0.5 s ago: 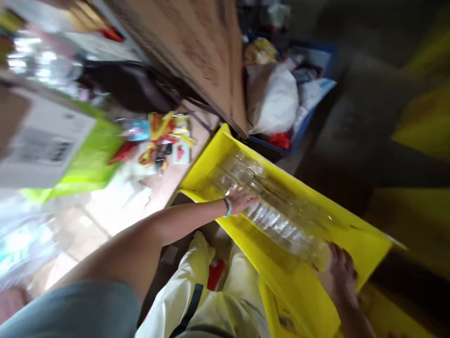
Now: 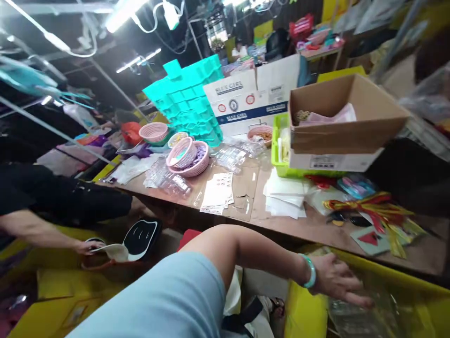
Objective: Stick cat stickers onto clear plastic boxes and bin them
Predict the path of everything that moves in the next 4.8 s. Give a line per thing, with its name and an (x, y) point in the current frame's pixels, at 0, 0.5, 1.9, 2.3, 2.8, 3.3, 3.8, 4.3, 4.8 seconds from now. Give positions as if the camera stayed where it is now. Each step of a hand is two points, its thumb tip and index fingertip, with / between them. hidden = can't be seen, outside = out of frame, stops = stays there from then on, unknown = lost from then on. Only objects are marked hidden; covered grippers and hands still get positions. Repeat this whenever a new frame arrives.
long stack of clear plastic boxes: (359, 310) (225, 189) (169, 144) (164, 147) (170, 144) hidden hidden hidden hidden
short stack of clear plastic boxes: hidden hidden hidden hidden hidden hidden hidden (391, 328) (369, 303)
left hand: (313, 275)/(357, 311) (188, 196)/(196, 173) (161, 155)/(154, 152) (148, 155)/(147, 157) (154, 157)/(157, 159) unknown

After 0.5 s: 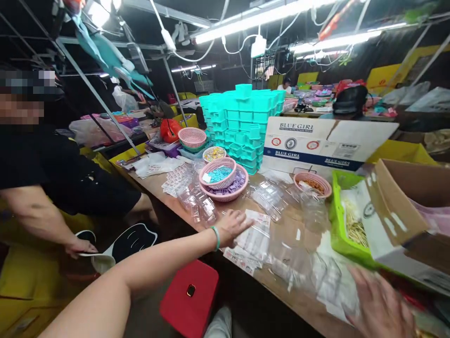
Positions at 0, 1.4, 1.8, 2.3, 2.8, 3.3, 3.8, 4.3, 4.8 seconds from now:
long stack of clear plastic boxes: (295, 266) (205, 157) (200, 158) (207, 158) hidden hidden hidden hidden hidden
left hand: (235, 248)/(253, 221) (193, 166)/(187, 159) (181, 161)/(179, 162) (187, 167)/(188, 168) unknown

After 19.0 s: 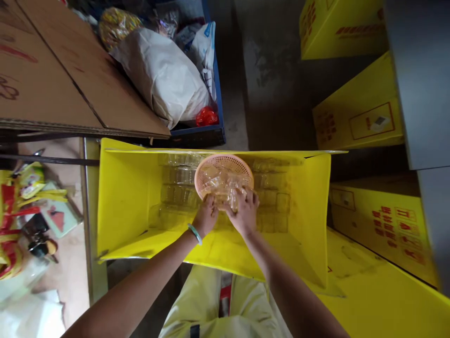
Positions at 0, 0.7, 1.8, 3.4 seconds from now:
small stack of clear plastic boxes: (229, 195) (228, 184) (225, 187) (227, 191)
left hand: (216, 207)/(220, 194) (204, 184)/(202, 168) (206, 182)/(207, 180) (212, 191)/(212, 190)
right hand: (229, 202)/(235, 188) (235, 195)/(251, 184) (235, 200)/(249, 183) (255, 174)/(269, 163)

